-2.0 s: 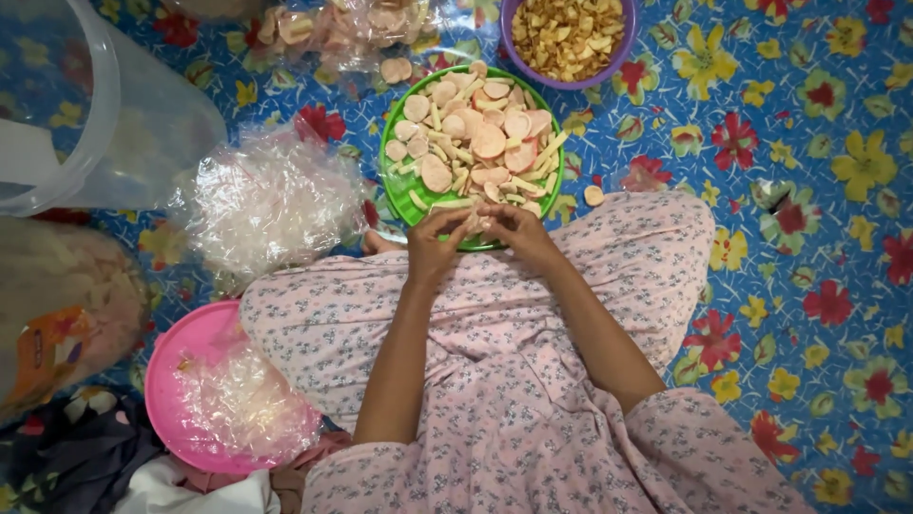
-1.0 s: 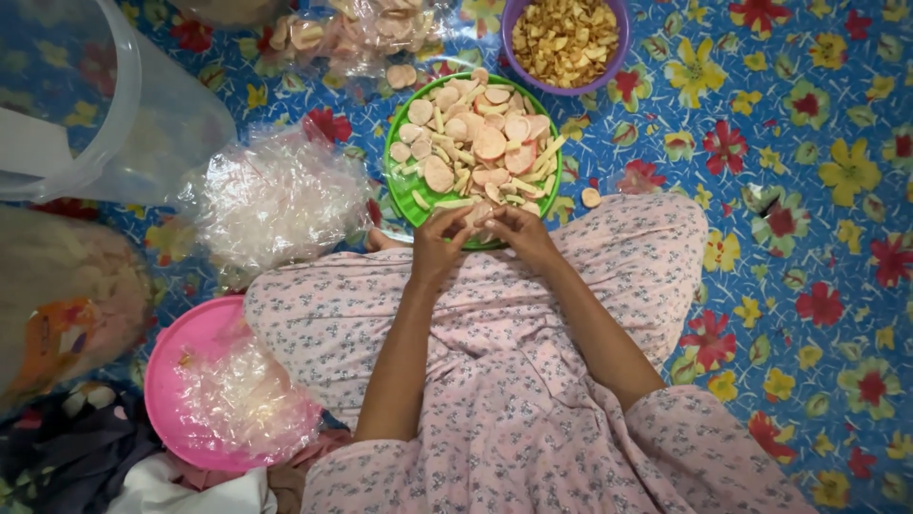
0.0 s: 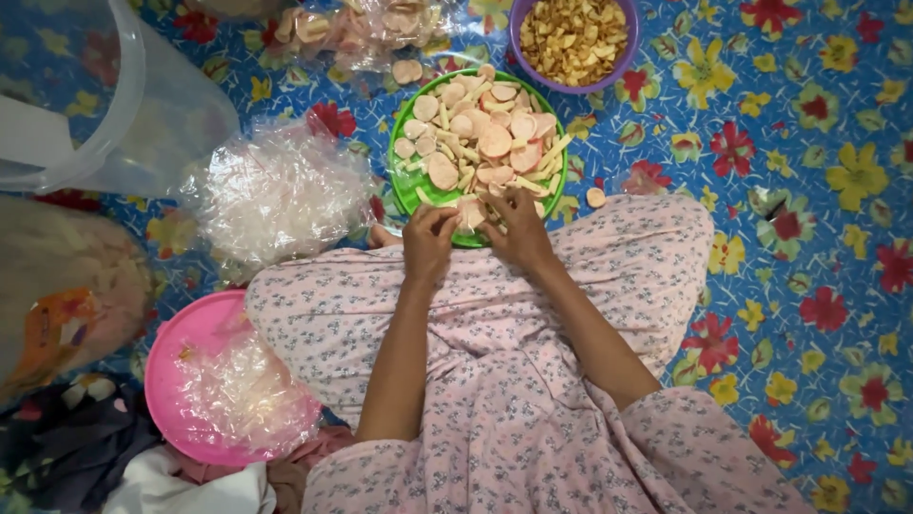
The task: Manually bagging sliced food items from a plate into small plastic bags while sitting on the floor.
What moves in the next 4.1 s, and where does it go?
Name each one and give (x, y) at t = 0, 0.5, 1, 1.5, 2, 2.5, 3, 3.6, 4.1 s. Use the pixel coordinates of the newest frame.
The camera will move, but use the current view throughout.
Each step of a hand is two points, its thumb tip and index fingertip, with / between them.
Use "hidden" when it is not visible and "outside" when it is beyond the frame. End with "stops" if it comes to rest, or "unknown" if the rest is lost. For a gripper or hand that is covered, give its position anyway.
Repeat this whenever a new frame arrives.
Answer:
small clear plastic bag with pink slices: (471, 214) (471, 219) (482, 212) (479, 222) (479, 223) (475, 220) (475, 217) (475, 240) (473, 250)
left hand: (462, 219)/(458, 211) (461, 215)/(456, 208) (465, 218)/(462, 210) (481, 234)/(474, 208) (479, 232)/(477, 210) (465, 222)/(447, 179) (465, 219)/(441, 182) (465, 211)/(465, 221) (463, 228)/(466, 229)
right hand: (481, 229)/(483, 198) (484, 222)/(485, 212) (496, 213)/(498, 204) (489, 221)/(489, 214) (486, 222)/(490, 215) (501, 213)/(504, 211) (505, 205)/(511, 195) (486, 227)/(485, 224) (483, 236)/(485, 237)

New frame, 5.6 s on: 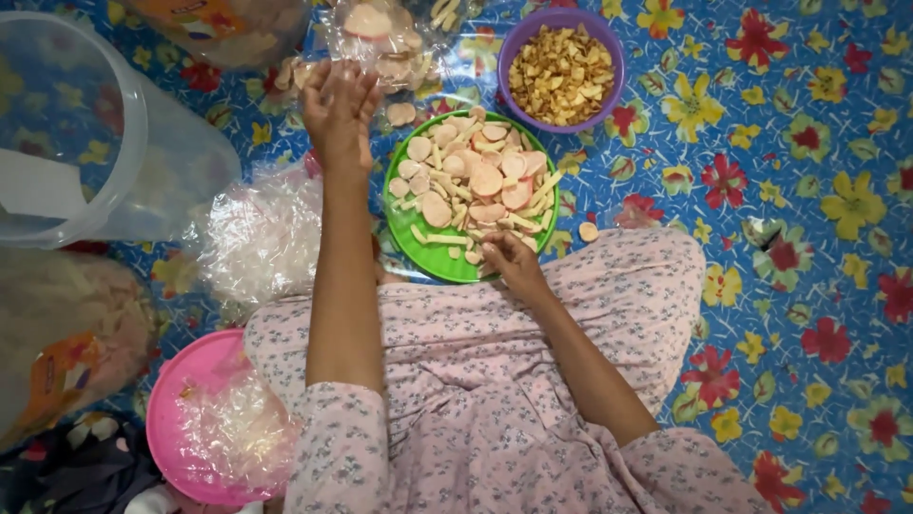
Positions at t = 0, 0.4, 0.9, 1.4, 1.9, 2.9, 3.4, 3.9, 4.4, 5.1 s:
small clear plastic bag: hidden hidden (332, 254) (393, 226) (403, 212) (468, 257) (466, 258) (473, 261) (474, 258) (467, 255)
left hand: (354, 80)/(335, 72) (427, 208)/(427, 194) (339, 246)/(335, 237) (396, 240)/(397, 229) (398, 226)/(397, 213) (471, 254)/(465, 239) (462, 259)/(460, 247) (473, 270)/(472, 261) (474, 268)/(471, 258) (465, 256)/(460, 259)
right hand: (486, 252)/(483, 244) (478, 253)/(477, 244) (472, 257)/(470, 250) (471, 263)/(471, 255) (474, 262)/(473, 254) (468, 274)/(470, 252) (475, 257)/(474, 251) (472, 262)/(476, 261) (468, 264)/(471, 258) (482, 251)/(484, 252)

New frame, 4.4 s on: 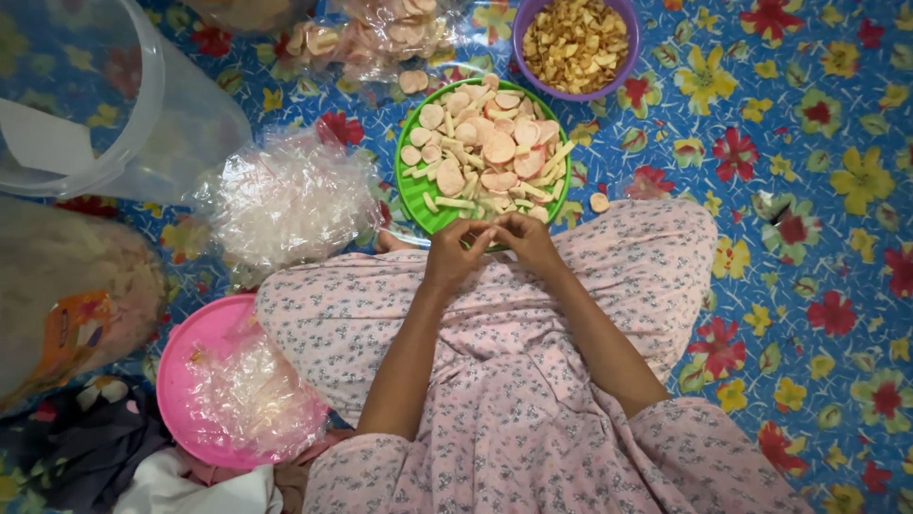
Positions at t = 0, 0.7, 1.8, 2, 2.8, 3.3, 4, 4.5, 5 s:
small clear plastic bag: (492, 228) (487, 224) (484, 227) (484, 226) (475, 211) (469, 203) (482, 212) (486, 221) (486, 223)
few round pink food slices: hidden hidden hidden hidden hidden (499, 183) (502, 207) (491, 221) (484, 224)
left hand: (493, 238)/(489, 228) (486, 225)/(480, 227) (491, 245)/(483, 217) (486, 241)/(481, 219) (471, 217)/(460, 201) (467, 212)/(457, 196) (472, 223)/(465, 205) (483, 239)/(479, 217) (484, 241)/(482, 214)
right hand: (486, 234)/(489, 229) (501, 221)/(503, 222) (501, 238)/(491, 230) (499, 241)/(490, 231) (525, 208)/(524, 193) (509, 195)/(513, 182) (520, 202)/(519, 194) (506, 219)/(508, 209) (497, 231)/(500, 213)

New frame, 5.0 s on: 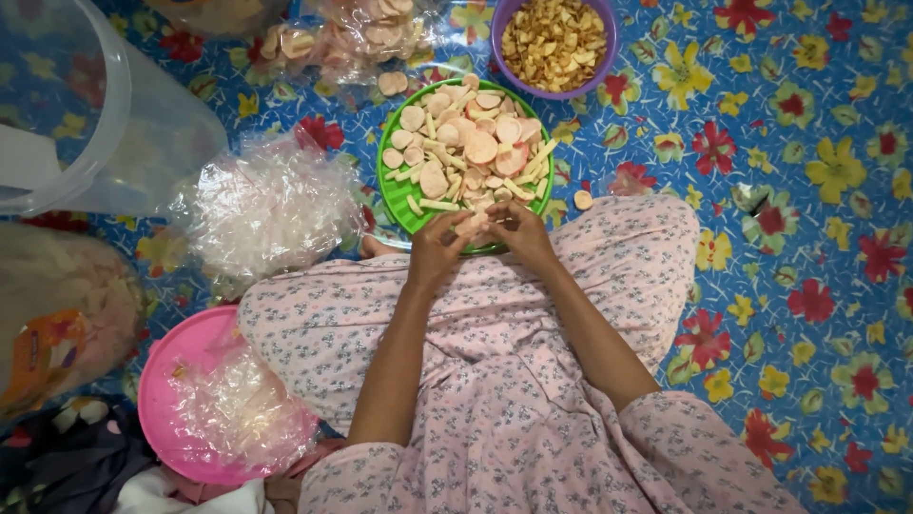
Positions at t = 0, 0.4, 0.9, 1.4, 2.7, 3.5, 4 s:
small clear plastic bag: (474, 221) (474, 217) (480, 214) (443, 203) (446, 206) (451, 209) (450, 214)
few round pink food slices: (472, 223) (471, 218) (471, 218) (431, 204) (434, 211) (440, 210) (441, 214)
left hand: (473, 240)/(470, 213) (475, 234)/(469, 201) (474, 226)/(471, 205) (444, 208)/(434, 190) (444, 208)/(434, 193) (453, 213)/(444, 195) (453, 218)/(448, 199)
right hand: (485, 229)/(487, 211) (488, 224)/(492, 200) (492, 222)/(495, 187) (483, 235)/(482, 222) (490, 209)/(489, 191) (486, 213)/(488, 202) (482, 219)/(487, 207)

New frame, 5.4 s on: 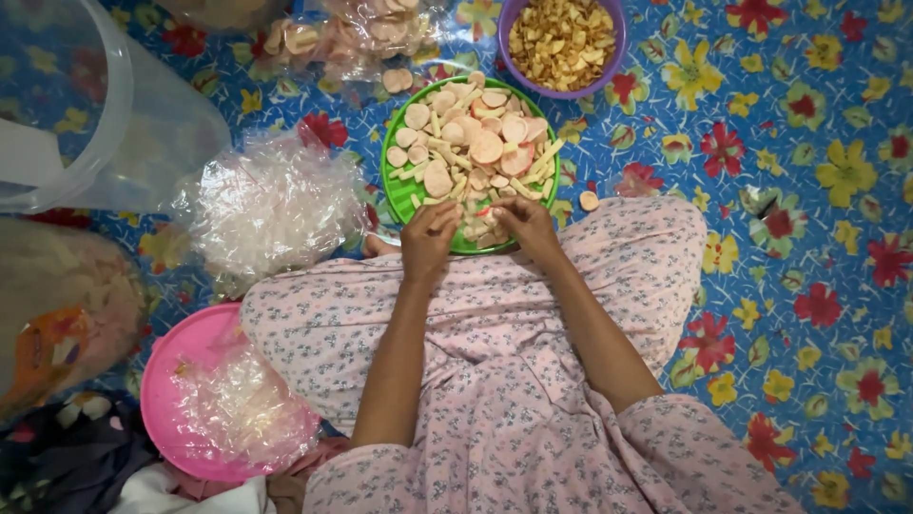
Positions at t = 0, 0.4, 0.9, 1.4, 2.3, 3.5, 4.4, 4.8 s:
pink food slice with red edge: (495, 213) (496, 211) (495, 209) (490, 216) (476, 220) (477, 226) hidden hidden
left hand: (463, 224)/(459, 205) (462, 219)/(458, 201) (466, 218)/(463, 200) (472, 228)/(448, 183) (476, 232)/(461, 202) (471, 223)/(466, 202) (467, 221)/(464, 212) (473, 226)/(468, 219)
right hand: (492, 216)/(490, 206) (492, 214)/(492, 204) (496, 211)/(495, 202) (493, 216)/(492, 207) (479, 232)/(483, 205) (486, 225)/(481, 220) (482, 230)/(484, 223) (480, 232)/(483, 222)

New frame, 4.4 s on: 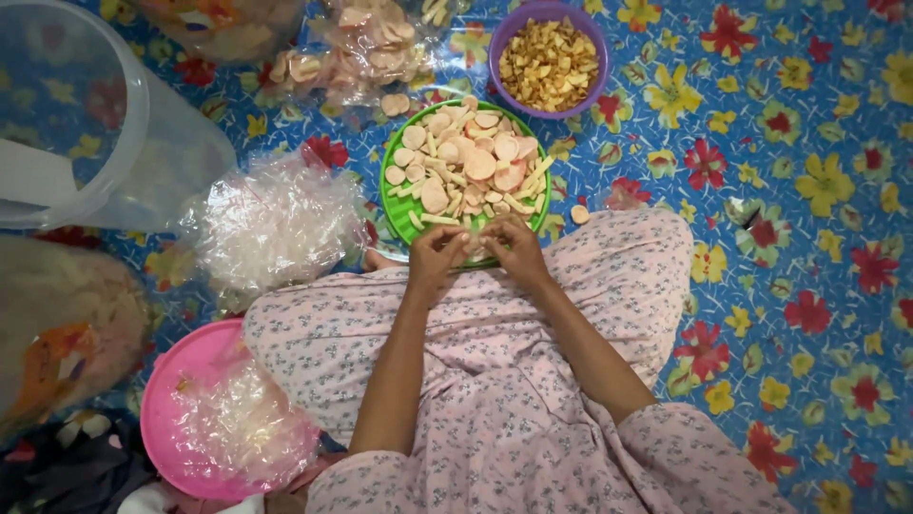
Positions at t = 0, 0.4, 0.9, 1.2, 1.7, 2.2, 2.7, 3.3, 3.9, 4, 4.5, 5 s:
small clear plastic bag: (469, 246) (470, 247) (476, 243) (478, 243) (474, 249) (474, 249) (475, 245) (432, 147) hidden hidden hidden hidden
left hand: (465, 235)/(462, 226) (471, 239)/(466, 233) (475, 249)/(467, 225) (478, 243)/(469, 224) (472, 239)/(470, 233) (467, 233)/(466, 233) (464, 236)/(459, 231) (416, 152)/(411, 141) (432, 209)/(431, 222) (408, 213)/(416, 206) (343, 216)/(323, 195) (342, 217)/(337, 213)
right hand: (480, 243)/(481, 236) (478, 245)/(481, 235) (487, 232)/(487, 226) (491, 230)/(492, 224) (477, 248)/(478, 241) (477, 246)/(482, 245) (484, 233)/(487, 241) (498, 223)/(493, 217) (491, 230)/(487, 224) stops

